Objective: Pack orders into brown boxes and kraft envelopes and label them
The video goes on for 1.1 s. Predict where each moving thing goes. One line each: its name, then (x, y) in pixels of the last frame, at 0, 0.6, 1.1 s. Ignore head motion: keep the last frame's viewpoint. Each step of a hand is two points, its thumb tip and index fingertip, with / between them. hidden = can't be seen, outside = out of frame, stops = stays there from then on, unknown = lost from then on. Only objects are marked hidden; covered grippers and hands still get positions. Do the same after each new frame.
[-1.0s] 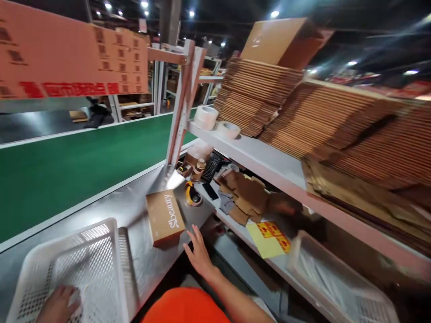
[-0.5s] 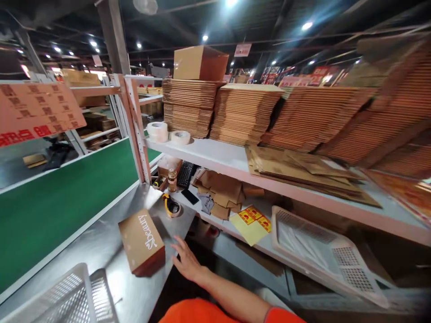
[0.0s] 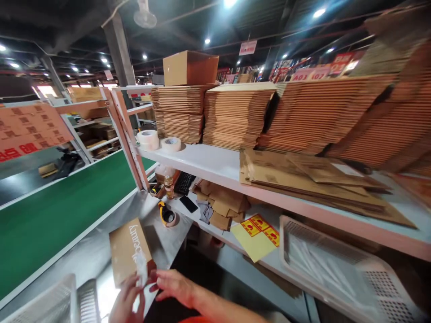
white paper label: (141, 274) (199, 259) (196, 258)
left hand: (149, 295)/(152, 291) (212, 274)/(208, 282) (211, 269)/(208, 276)
right hand: (156, 283)/(149, 281) (209, 257)/(202, 267) (216, 266)/(210, 274)

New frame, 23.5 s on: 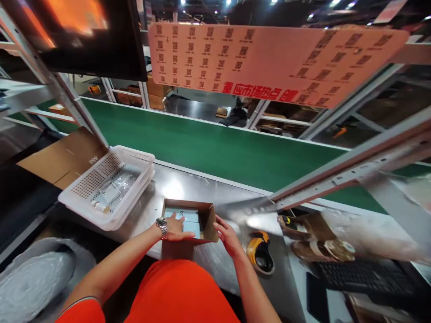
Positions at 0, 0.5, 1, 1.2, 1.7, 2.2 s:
small bottle: (101, 207) (109, 195) (116, 184) (171, 206) (204, 226) hidden
left hand: (197, 241)/(186, 237) (122, 193)/(120, 193) (121, 182)/(116, 186) (169, 192)/(170, 194) (195, 215)/(192, 207) (183, 235)/(180, 219)
right hand: (216, 223)/(213, 216) (214, 221)/(210, 211) (214, 223)/(209, 208) (215, 223)/(210, 209) (216, 227)/(213, 216) (203, 220)/(204, 209)

